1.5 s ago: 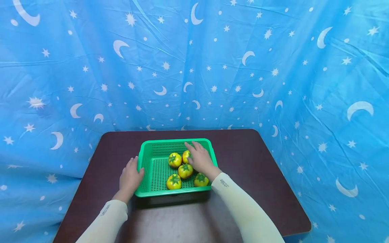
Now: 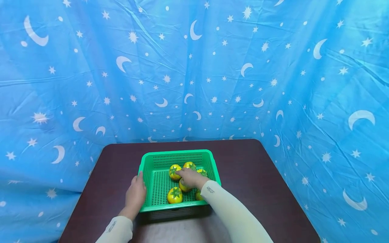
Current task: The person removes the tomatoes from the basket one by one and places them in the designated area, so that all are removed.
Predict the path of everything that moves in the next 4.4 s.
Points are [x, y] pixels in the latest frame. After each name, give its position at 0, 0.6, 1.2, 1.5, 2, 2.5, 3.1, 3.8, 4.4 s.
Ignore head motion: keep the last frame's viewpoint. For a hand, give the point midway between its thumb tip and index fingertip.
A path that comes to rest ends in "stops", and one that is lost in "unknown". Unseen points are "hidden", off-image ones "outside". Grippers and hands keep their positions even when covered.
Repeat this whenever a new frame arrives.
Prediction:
yellow tomato: [175, 172] [175, 172] [174, 172] [173, 173] [174, 174] [173, 172] [179, 157] [192, 146] [207, 143]
right hand: [173, 177] [171, 171] [169, 176] [169, 174] [168, 177] [168, 174] [174, 158] [187, 148] [202, 144]

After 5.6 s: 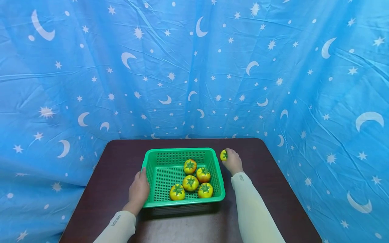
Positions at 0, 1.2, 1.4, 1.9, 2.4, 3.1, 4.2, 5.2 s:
yellow tomato: [225, 155] [223, 166] stops
right hand: [220, 156] [218, 166] [217, 166] [218, 165] [219, 163] [215, 148] [191, 144] [184, 156]

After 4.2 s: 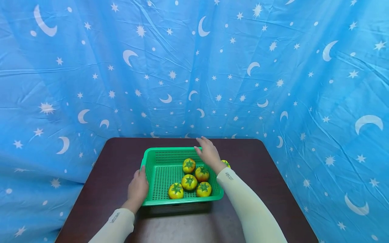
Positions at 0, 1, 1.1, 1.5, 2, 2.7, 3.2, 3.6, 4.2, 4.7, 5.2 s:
right hand: [191, 144] [183, 155] [183, 156] [182, 159] [180, 164] [179, 171] [181, 175] [181, 175] [176, 174] [176, 178] [177, 185]

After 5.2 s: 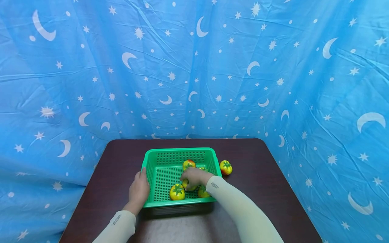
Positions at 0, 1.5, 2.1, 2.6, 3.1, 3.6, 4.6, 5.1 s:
yellow tomato: [189, 184] [188, 184] [188, 183] [186, 177] [190, 163] [197, 156] [213, 151] [221, 150]
right hand: [178, 186] [180, 186] [179, 186] [179, 178] [183, 164] [190, 156] [206, 150] [215, 150]

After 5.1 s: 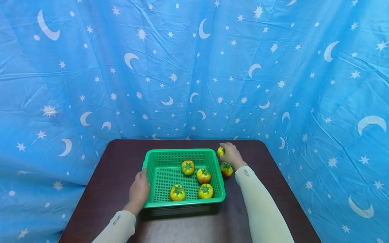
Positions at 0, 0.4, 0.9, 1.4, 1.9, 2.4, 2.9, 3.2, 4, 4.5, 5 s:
yellow tomato: [222, 151] [228, 153] [234, 157] [237, 162] [237, 166] [237, 167] [238, 168] [238, 169] [238, 171] stops
right hand: [216, 151] [223, 152] [228, 156] [232, 162] [233, 165] [233, 167] stops

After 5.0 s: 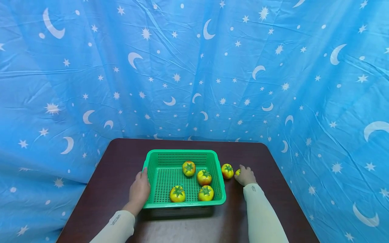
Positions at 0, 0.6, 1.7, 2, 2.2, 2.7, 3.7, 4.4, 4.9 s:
right hand: [234, 171] [228, 156] [203, 147] [198, 148] [195, 149] [191, 154] [187, 160] [188, 164] [190, 169]

